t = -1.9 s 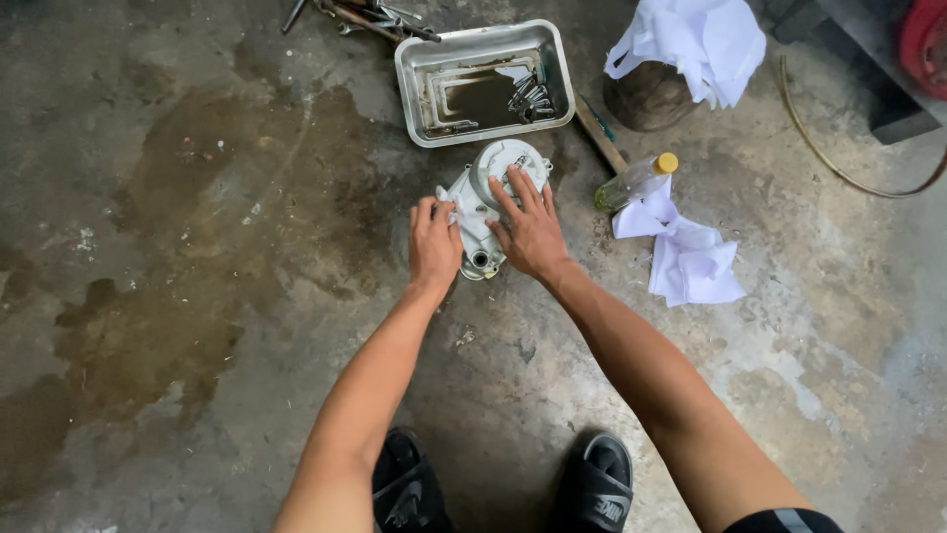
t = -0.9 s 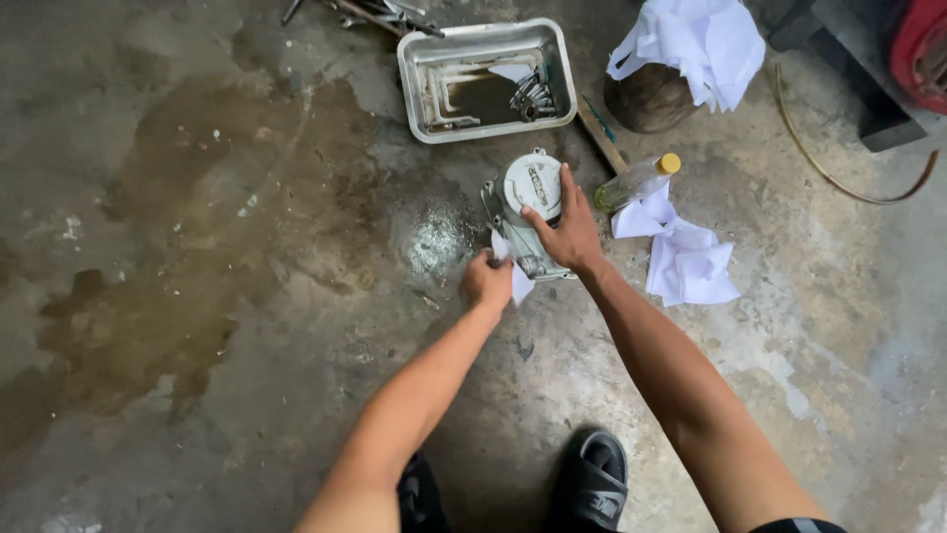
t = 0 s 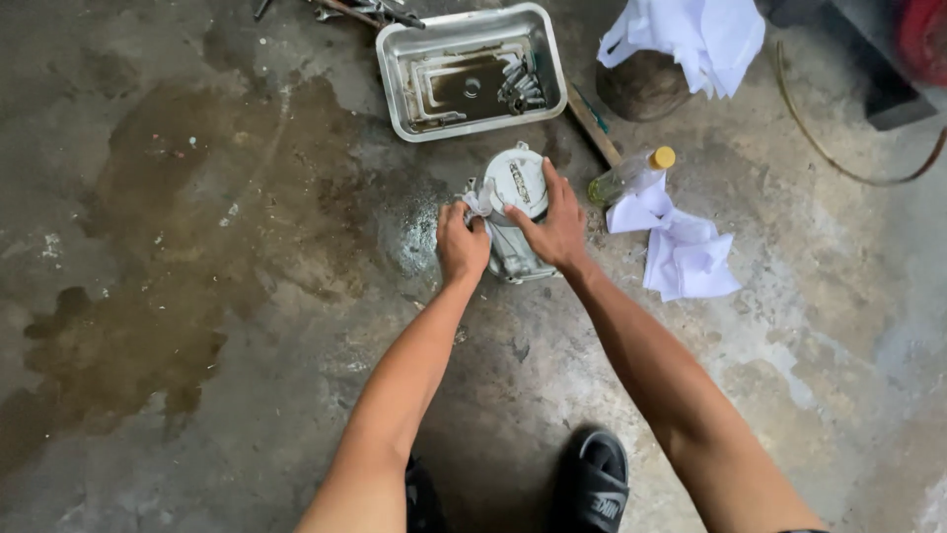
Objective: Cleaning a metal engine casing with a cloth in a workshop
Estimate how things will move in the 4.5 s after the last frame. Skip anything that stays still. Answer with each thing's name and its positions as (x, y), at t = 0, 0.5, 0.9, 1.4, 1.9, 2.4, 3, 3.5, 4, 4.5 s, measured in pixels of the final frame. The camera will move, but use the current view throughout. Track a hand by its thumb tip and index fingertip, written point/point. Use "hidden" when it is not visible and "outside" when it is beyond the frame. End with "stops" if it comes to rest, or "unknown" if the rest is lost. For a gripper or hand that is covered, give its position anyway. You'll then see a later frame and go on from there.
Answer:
silver metal engine casing: (515, 212) (507, 228) (497, 230) (507, 231) (515, 233) (514, 193) (505, 192) stops
small white wiping cloth: (475, 204) (479, 263) (477, 274) (550, 219) (533, 233) (556, 206) (526, 239) (511, 163) (521, 195) (531, 214)
left hand: (476, 221)/(471, 213) (476, 265)/(463, 261) (477, 265)/(473, 252) (486, 263)/(501, 188) (488, 266)/(510, 194) (517, 240)/(488, 162) (506, 252)/(469, 168) stops
right hand: (504, 209)/(545, 157) (471, 228)/(501, 176) (498, 199)/(500, 184) (550, 242)/(544, 213) (522, 265)/(513, 246) (549, 217)/(560, 195) (517, 249)/(527, 253) (505, 193)/(498, 182) (520, 215)/(514, 195) (518, 242)/(522, 220)

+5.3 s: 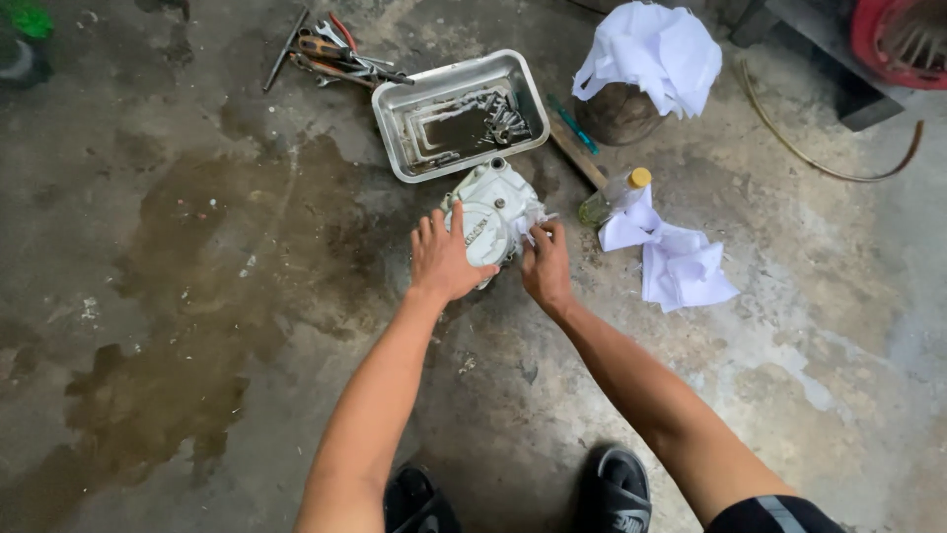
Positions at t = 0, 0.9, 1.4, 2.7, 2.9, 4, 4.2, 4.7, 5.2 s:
small white wiping cloth: (530, 224) (551, 240) (556, 236) (544, 222) (515, 253) (532, 238) (509, 273) (514, 270) (526, 249)
right hand: (528, 239)/(530, 233) (552, 237)/(555, 239) (538, 250)/(541, 241) (545, 227)/(559, 213) (514, 261)/(519, 250) (530, 238)/(535, 228) (508, 276)/(509, 270) (515, 265)/(515, 259) (519, 252)/(524, 249)

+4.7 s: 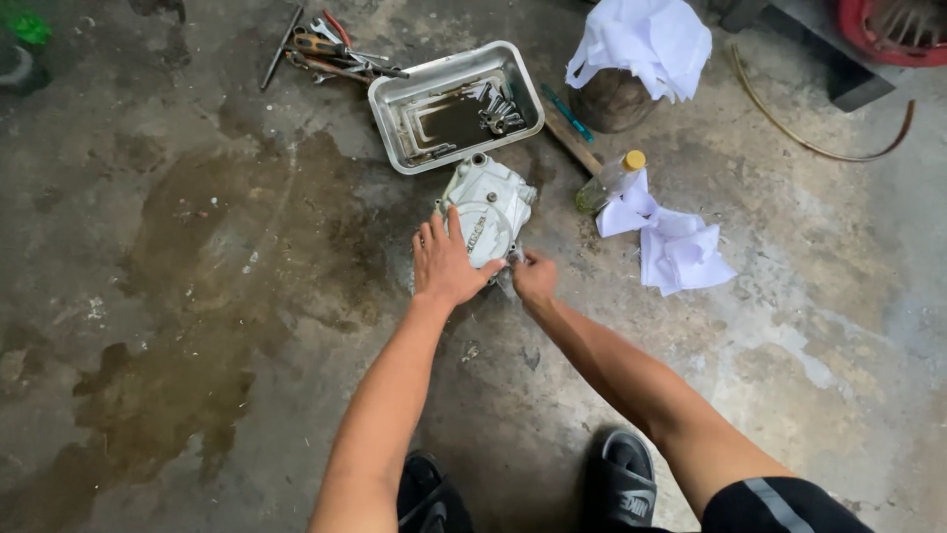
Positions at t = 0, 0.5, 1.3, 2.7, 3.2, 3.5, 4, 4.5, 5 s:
silver metal engine casing: (482, 213) (485, 215) (484, 214) (455, 233) (439, 232) (443, 230) stops
small white wiping cloth: (513, 264) (525, 241) (498, 303) (508, 265) (506, 245) (489, 285) (501, 247) (514, 248) (490, 294)
left hand: (503, 268)/(450, 209) (495, 267)/(450, 208) (495, 270)/(452, 209) (509, 273)/(440, 228) (485, 269)/(437, 208) (481, 269)/(445, 209) (480, 279)/(446, 209) (491, 276)/(449, 212) (495, 273)/(451, 210)
right hand: (514, 258)/(515, 252) (519, 244)/(523, 241) (511, 272)/(509, 276) (514, 246)/(510, 251) (512, 238)/(510, 222) (494, 277)/(498, 267) (500, 265)/(502, 244) (526, 237)/(515, 226) (493, 283)/(494, 280)

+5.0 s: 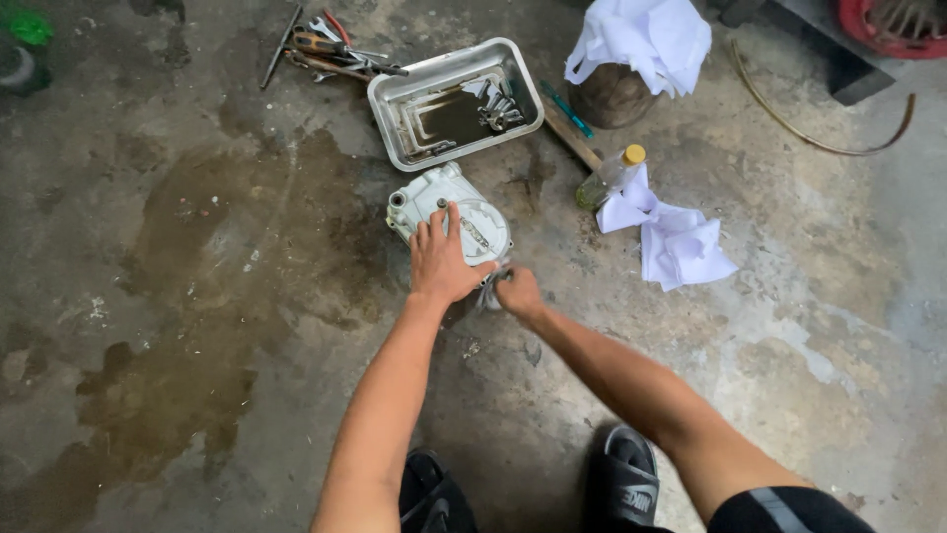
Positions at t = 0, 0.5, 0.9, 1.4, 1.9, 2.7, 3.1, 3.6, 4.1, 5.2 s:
silver metal engine casing: (448, 224) (451, 223) (453, 221) (449, 226) (451, 225) (449, 224) (432, 233) stops
small white wiping cloth: (491, 290) (515, 232) (486, 307) (518, 238) (522, 238) (520, 233) (497, 281) (514, 251) (495, 260) (478, 194)
left hand: (496, 268)/(451, 206) (500, 268)/(452, 204) (500, 269)/(457, 205) (490, 273)/(457, 207) (486, 274)/(454, 206) (480, 281)/(480, 204) (484, 271)/(448, 199) (466, 267)/(440, 201) stops
right hand: (494, 280)/(496, 277) (510, 259)/(513, 227) (482, 302)/(489, 293) (501, 273)/(516, 242) (526, 246)/(531, 220) (516, 241)/(520, 228) (500, 273)/(504, 266) (504, 251)/(516, 236) (493, 276)/(492, 256) (479, 219)/(476, 193)

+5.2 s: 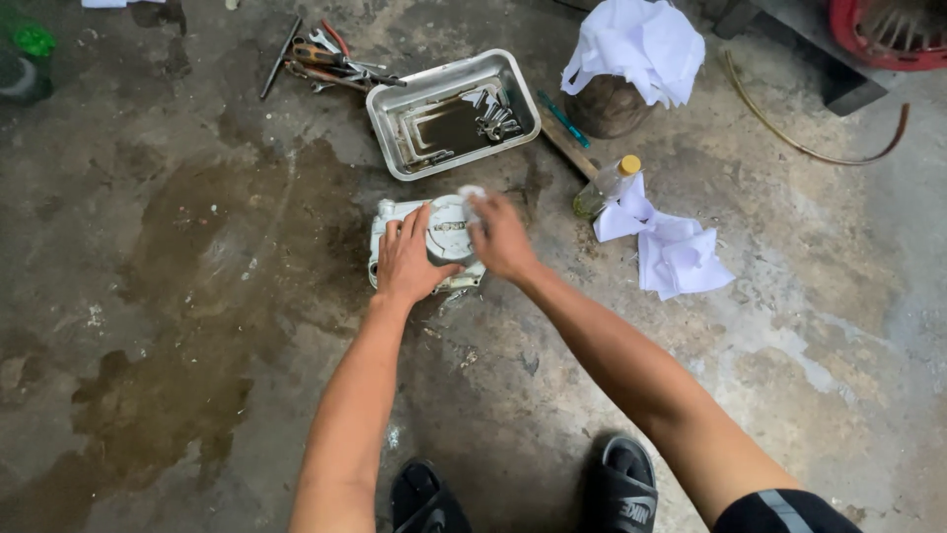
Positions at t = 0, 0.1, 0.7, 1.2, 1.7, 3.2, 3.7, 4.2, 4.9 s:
small white wiping cloth: (472, 200) (486, 215) (474, 208) (483, 221) (504, 237) (367, 189) (384, 170) (389, 175) (344, 187)
rectangular metal tray with bolts: (453, 114) (453, 114) (453, 114) (453, 114) (453, 114) (453, 114) (409, 103) (440, 118) (410, 128)
left hand: (462, 270)/(429, 205) (459, 266)/(427, 206) (434, 273)/(415, 208) (442, 278)/(381, 231) (492, 251)/(484, 222) (362, 165)/(344, 174) (368, 145)/(360, 146) (379, 151)/(378, 151) (337, 163)/(333, 159)
right hand: (474, 225)/(470, 198) (467, 243)/(450, 216) (452, 240)/(434, 216) (492, 246)/(480, 219) (512, 227)/(510, 227) (513, 198)/(509, 206) (507, 137)/(513, 133) (535, 122)/(534, 115) (502, 134)/(504, 125)

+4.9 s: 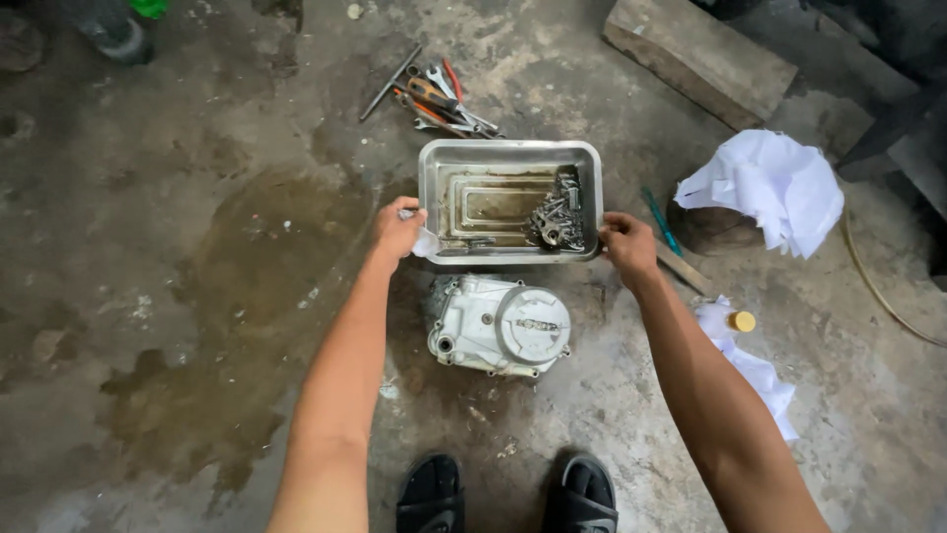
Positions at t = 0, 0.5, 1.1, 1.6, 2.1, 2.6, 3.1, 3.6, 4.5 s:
small white wiping cloth: (423, 237) (322, 276) (231, 333) (228, 318) (429, 213) (566, 248) (546, 260) (431, 292) (427, 274)
rectangular metal tray with bolts: (511, 201) (395, 221) (278, 255) (272, 253) stops
left hand: (424, 212)/(420, 205) (319, 250)/(310, 243) (224, 313)/(213, 311) (187, 301)/(190, 306) (407, 205)/(417, 190) (565, 228)/(562, 234) (560, 244)/(537, 248) (456, 277)/(440, 287) (433, 277)/(420, 273)
right hand: (599, 229)/(602, 219) (495, 232)/(481, 212) (371, 233)/(369, 215) (391, 226)/(391, 213) (516, 223)/(510, 215) (602, 268)/(595, 259) (584, 291)/(580, 292) (572, 298)/(579, 298) (578, 341)/(580, 343)

